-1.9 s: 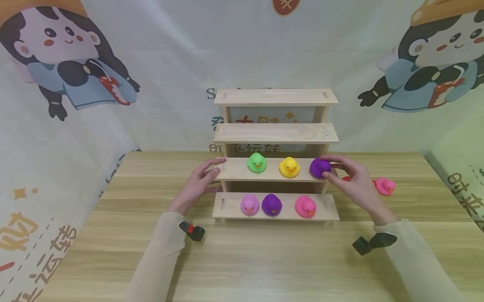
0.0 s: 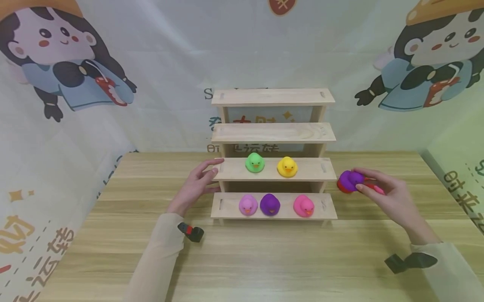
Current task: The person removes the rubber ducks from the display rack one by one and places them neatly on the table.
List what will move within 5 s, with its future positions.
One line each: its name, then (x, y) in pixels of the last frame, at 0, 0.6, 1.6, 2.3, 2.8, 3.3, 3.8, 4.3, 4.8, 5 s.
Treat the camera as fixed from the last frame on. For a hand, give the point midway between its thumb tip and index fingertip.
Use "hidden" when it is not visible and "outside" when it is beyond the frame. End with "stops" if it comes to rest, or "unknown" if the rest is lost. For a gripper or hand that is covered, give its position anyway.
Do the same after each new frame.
purple rubber duck: (351, 180) (353, 191) (356, 200) stops
right hand: (339, 178) (342, 188) (342, 196) (341, 197) (342, 194) (343, 188) (338, 179) (326, 172) (309, 163) (301, 161)

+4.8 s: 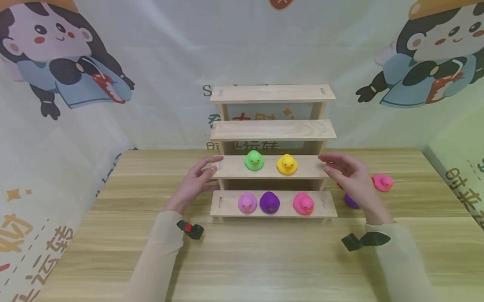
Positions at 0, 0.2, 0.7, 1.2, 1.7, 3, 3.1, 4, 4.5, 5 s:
yellow rubber duck: (287, 165) (287, 165) (287, 165) (287, 166) (289, 168) (325, 170) (329, 169) (353, 177) (368, 183) (379, 190)
right hand: (309, 161) (301, 159) (284, 158) (276, 162) (278, 164) (313, 167) (317, 167) (339, 175) (353, 180) (363, 184)

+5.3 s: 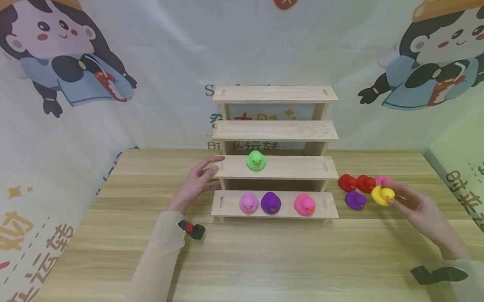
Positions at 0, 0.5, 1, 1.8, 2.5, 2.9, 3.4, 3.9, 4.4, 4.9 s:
right hand: (367, 190) (363, 198) (360, 197) (355, 188) (328, 180) (318, 174) (298, 170) (280, 167) (263, 164) (250, 158)

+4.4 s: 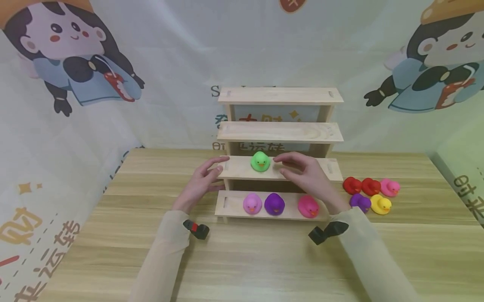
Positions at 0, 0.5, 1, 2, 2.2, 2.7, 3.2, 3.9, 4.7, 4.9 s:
green rubber duck: (260, 162) (260, 162) (260, 163) (291, 170) (304, 171) (342, 172) (374, 181) (397, 191) (405, 200) (406, 203)
left hand: (219, 161) (220, 161) (220, 161) (211, 164) (210, 169) (209, 183) (214, 195) (218, 199) stops
right hand: (267, 164) (254, 159) (253, 161) (283, 167) (296, 168) (332, 169) (362, 179) (383, 187) (392, 196) (392, 197)

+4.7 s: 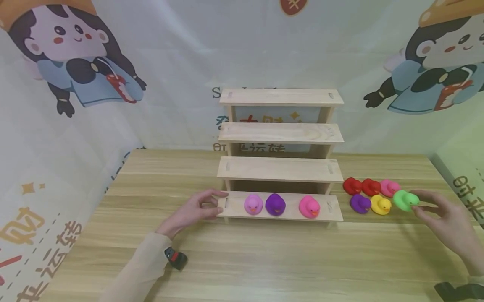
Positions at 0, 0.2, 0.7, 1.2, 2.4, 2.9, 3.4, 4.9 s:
hot pink rubber duck: (309, 207) (309, 207) (309, 207) (309, 207) (309, 207) (309, 207) (308, 205) (325, 207)
right hand: (392, 196) (391, 198) (390, 199) (387, 200) (336, 196) (311, 196) (298, 198) (312, 201)

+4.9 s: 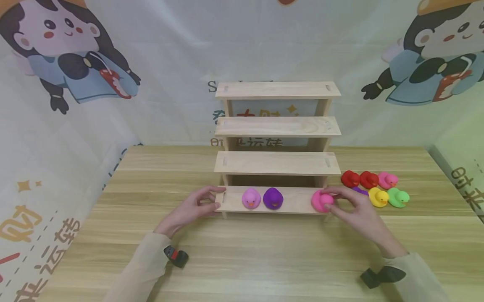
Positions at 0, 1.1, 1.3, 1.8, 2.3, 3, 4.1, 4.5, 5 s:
hot pink rubber duck: (322, 201) (344, 204) (350, 204) (362, 212) (367, 220) (366, 217) stops
right hand: (310, 195) (331, 197) (337, 199) (347, 206) (351, 213) (351, 211) (330, 200) (314, 196) (299, 195)

